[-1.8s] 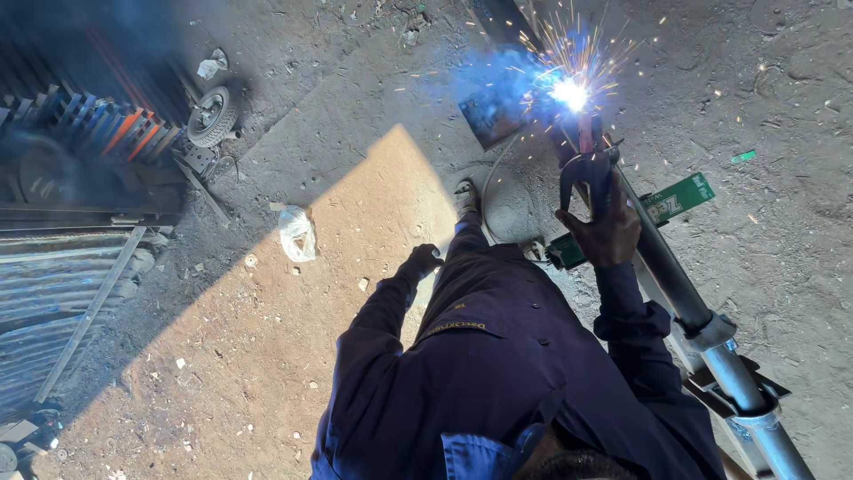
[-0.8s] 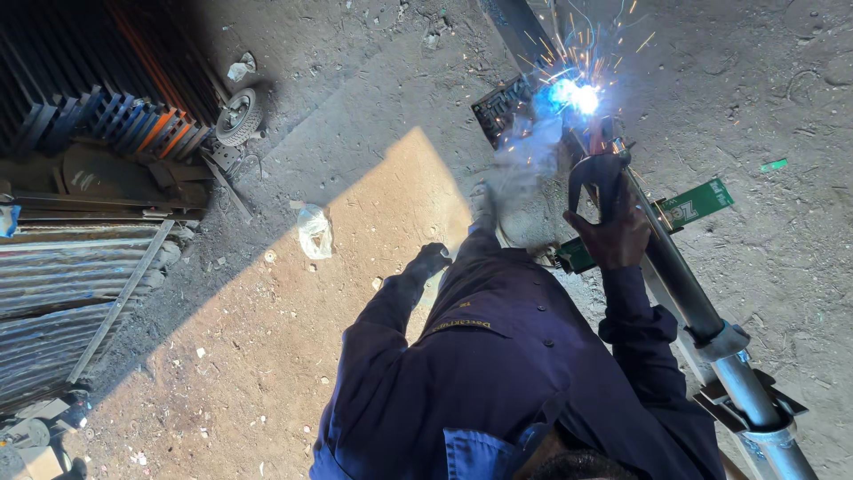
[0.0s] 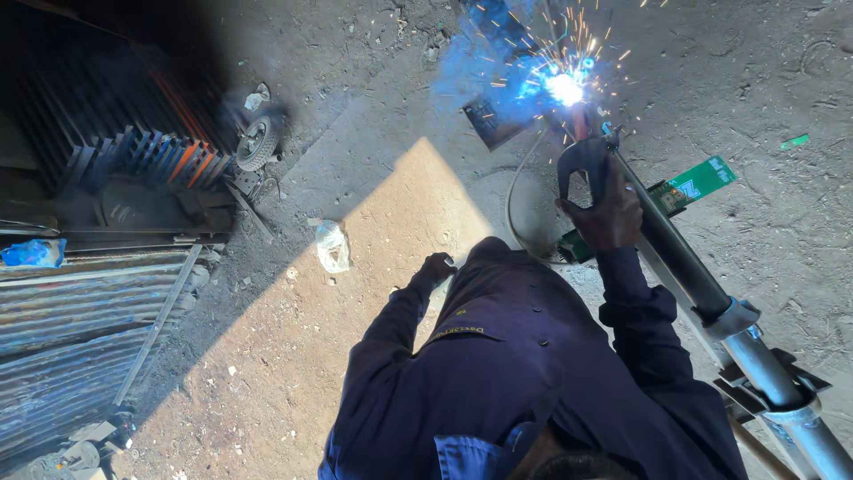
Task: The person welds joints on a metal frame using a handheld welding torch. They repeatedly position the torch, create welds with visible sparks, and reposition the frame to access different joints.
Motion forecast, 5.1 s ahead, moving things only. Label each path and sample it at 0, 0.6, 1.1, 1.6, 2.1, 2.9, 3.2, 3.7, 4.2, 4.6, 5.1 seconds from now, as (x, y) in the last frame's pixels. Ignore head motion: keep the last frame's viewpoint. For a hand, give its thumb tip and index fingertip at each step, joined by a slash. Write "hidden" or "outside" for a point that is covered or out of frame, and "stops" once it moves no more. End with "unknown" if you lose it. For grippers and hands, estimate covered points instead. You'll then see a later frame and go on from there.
red and black electrode holder: (584, 151) (584, 180) (571, 235) (594, 230) (586, 220) (475, 223) (430, 208) (390, 120) (373, 54) (378, 28) (374, 18)
steel pipe with collars: (673, 251) (673, 251) (673, 251) (673, 251) (624, 214) (501, 69) (459, 17) outside outside outside outside
welding cable: (509, 207) (510, 249) (509, 238) (540, 203) (518, 172) (436, 196) (414, 162) (380, 151) (357, 106) (353, 115) (347, 116)
short welding rod stub: hidden hidden hidden hidden hidden (519, 184) (467, 168) (435, 92) (405, 19) outside outside
left hand: (467, 269)/(458, 259) (456, 321)/(448, 312) (442, 353)/(437, 345) (486, 242)/(482, 228) (489, 95)/(513, 53) (480, 89)/(496, 50) (426, 45)/(433, 1) outside unknown
right hand: (558, 204)/(615, 151) (556, 217)/(606, 173) (541, 274)/(594, 237) (565, 278)/(617, 232) (551, 260)/(608, 225) (421, 220)/(477, 243) (387, 208)/(440, 223) (348, 114)/(394, 139) (337, 51)/(378, 70) (338, 24)/(380, 48) (336, 15)/(378, 37)

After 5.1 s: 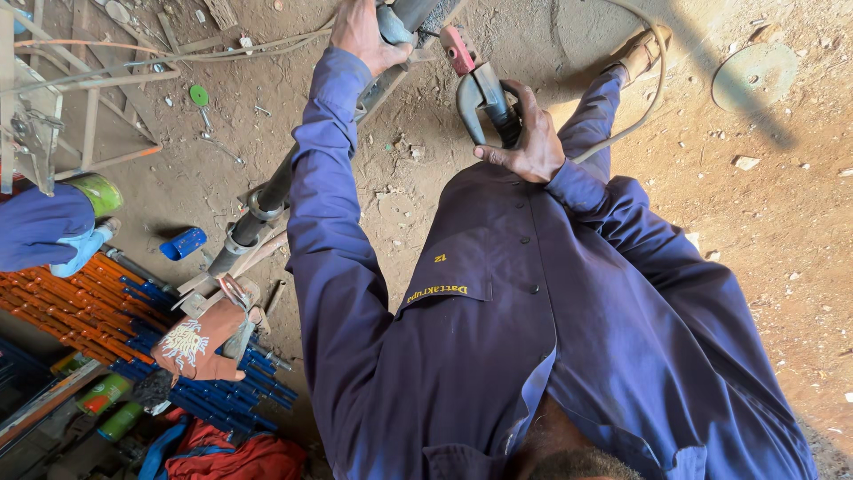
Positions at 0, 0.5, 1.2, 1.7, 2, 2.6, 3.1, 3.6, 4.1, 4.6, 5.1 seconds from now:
red and black electrode holder: (480, 88) (477, 86) (475, 90) (465, 90) (495, 76) outside outside outside outside outside outside
steel pipe with collars: (373, 67) (373, 68) (371, 73) (274, 184) (274, 187) (393, 37) (393, 42) outside stops
welding cable: (650, 109) (651, 108) (655, 104) (653, 102) (659, 104) hidden hidden (626, 25) (636, 2) outside outside
left hand: (406, 44)/outside (409, 43)/outside (404, 48)/outside (397, 67)/(363, 2) (399, 66)/(358, 4) (393, 70)/(360, 37) (460, 18)/outside (623, 62)/(618, 36) (591, 110)/(585, 107) (655, 102)/(638, 110) (690, 95)/(672, 99)
right hand: (477, 152)/(504, 81) (473, 151)/(500, 80) (471, 153)/(498, 81) (464, 152)/(491, 79) (494, 151)/(523, 76) (689, 70)/outside outside outside outside outside outside

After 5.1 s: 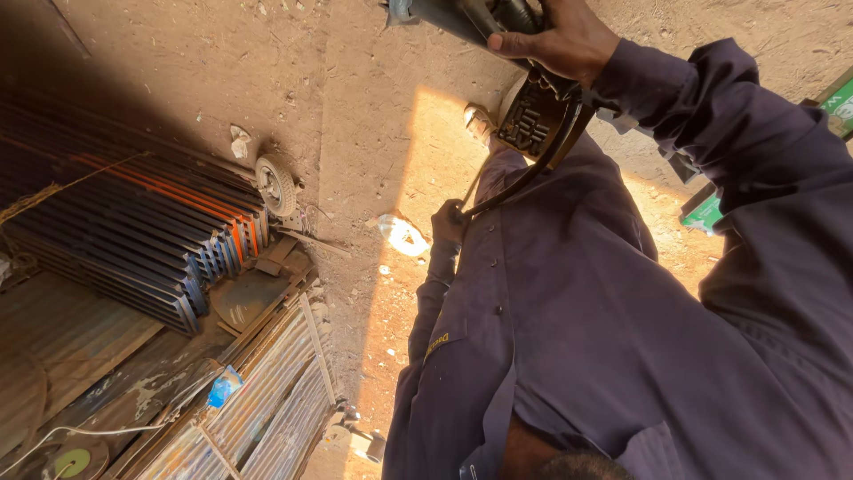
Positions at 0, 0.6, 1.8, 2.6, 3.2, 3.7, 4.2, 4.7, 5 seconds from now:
red and black electrode holder: (513, 19) (510, 21) (508, 16) (449, 83) (438, 77) (424, 79) (427, 57) (416, 46) (421, 44)
welding cable: (513, 189) (508, 192) (493, 191) (403, 177) (391, 175) (384, 175) (389, 167) (387, 159) (390, 157)
left hand: (469, 212)/(463, 204) (464, 214)/(460, 204) (460, 204)/(455, 193) (382, 168)/(377, 156) (376, 167)/(372, 155) (375, 169)/(371, 155) (369, 166)/(363, 154) stops
right hand: (493, 53)/outside (496, 57)/(504, 3) (492, 53)/outside (416, 114)/(476, 78) (400, 99)/(466, 69) (390, 98)/(445, 73) (392, 87)/(452, 62) (376, 84)/(444, 55) (381, 81)/(448, 53)

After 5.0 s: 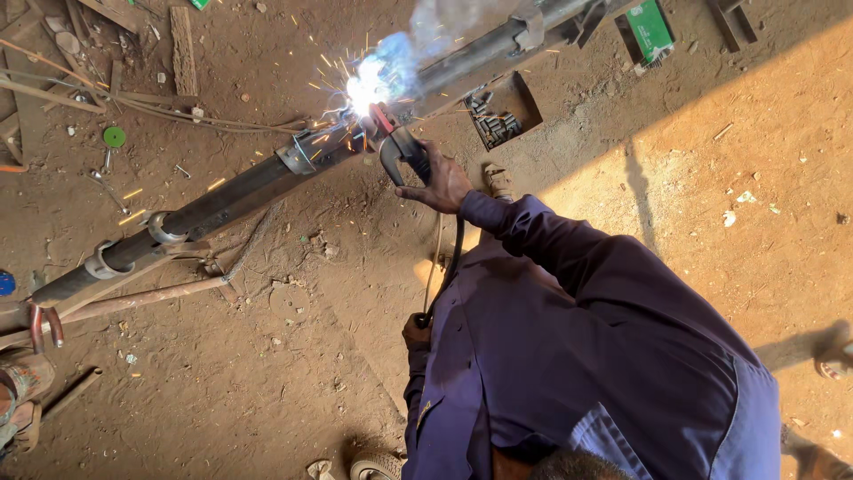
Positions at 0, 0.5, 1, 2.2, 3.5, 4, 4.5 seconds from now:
red and black electrode holder: (401, 147) (401, 145) (413, 142) (568, 162) (667, 247) (654, 249) (642, 242)
welding cable: (450, 267) (452, 267) (451, 272) (497, 268) (610, 219) (547, 188) (528, 153)
left hand: (436, 309)/(426, 304) (436, 308)/(425, 305) (437, 306)/(425, 305) (460, 288)/(449, 277) (624, 93)/(621, 90) (619, 98)/(615, 89) (688, 171)/(683, 171)
right hand: (397, 194)/(420, 139) (398, 194)/(421, 140) (416, 184)/(434, 135) (589, 160)/(555, 174) (651, 266)/(655, 255) (641, 267)/(646, 268) (630, 255)/(628, 245)

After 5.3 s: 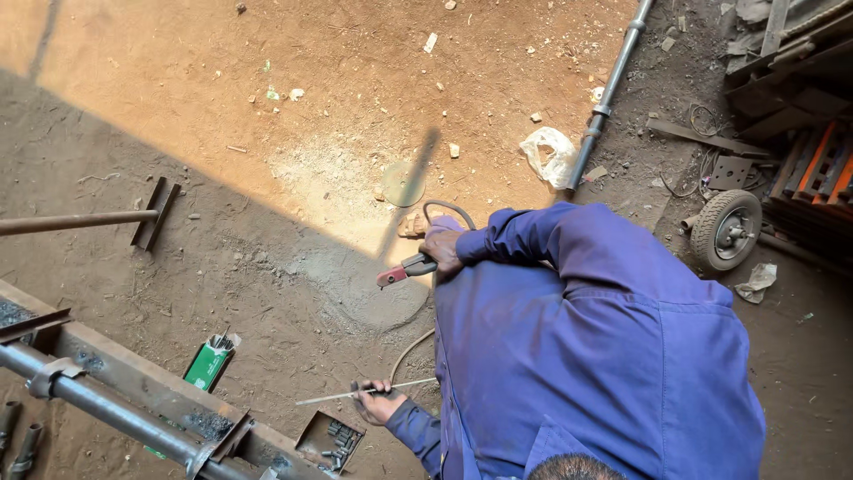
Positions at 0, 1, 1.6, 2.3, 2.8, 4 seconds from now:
red and black electrode holder: (412, 268) (348, 214) (340, 206) (349, 228) (350, 216) (419, 214)
steel pipe with collars: (120, 413) (120, 413) (120, 413) (120, 413) (120, 413) outside
welding cable: (411, 347) (356, 358) (340, 366) (378, 238) (395, 359) (441, 378)
long welding rod: (367, 391) (412, 314) (334, 312) (360, 346) (358, 320) (371, 267)
left hand: (350, 390)/(343, 379) (381, 298)/(373, 291) (343, 321)/(328, 316) (362, 320)/(341, 313) (381, 311)/(353, 316) outside
right hand: (436, 275)/(431, 259) (375, 218)/(353, 200) (367, 205)/(354, 206) (370, 210)/(357, 224) (369, 203)/(362, 208) (411, 221)/(417, 212)

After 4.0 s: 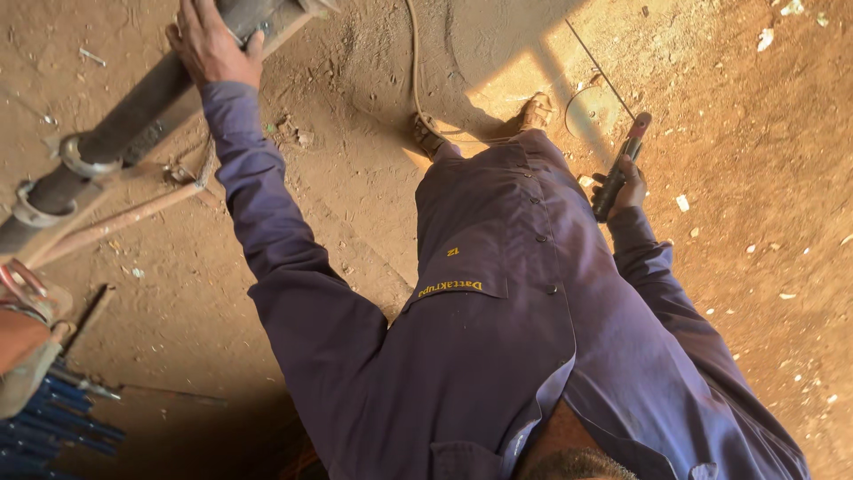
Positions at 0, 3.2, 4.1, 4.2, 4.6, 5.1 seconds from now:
red and black electrode holder: (622, 163) (626, 28) outside outside outside (502, 25)
steel pipe with collars: (167, 83) hidden hidden outside stops
welding cable: (416, 80) (487, 116) (524, 23) (529, 29) (524, 76) (491, 141)
long welding rod: (600, 69) outside outside outside outside (364, 22)
right hand: (627, 154)/(621, 158) (577, 99)/(629, 20) outside outside outside (541, 92)/outside

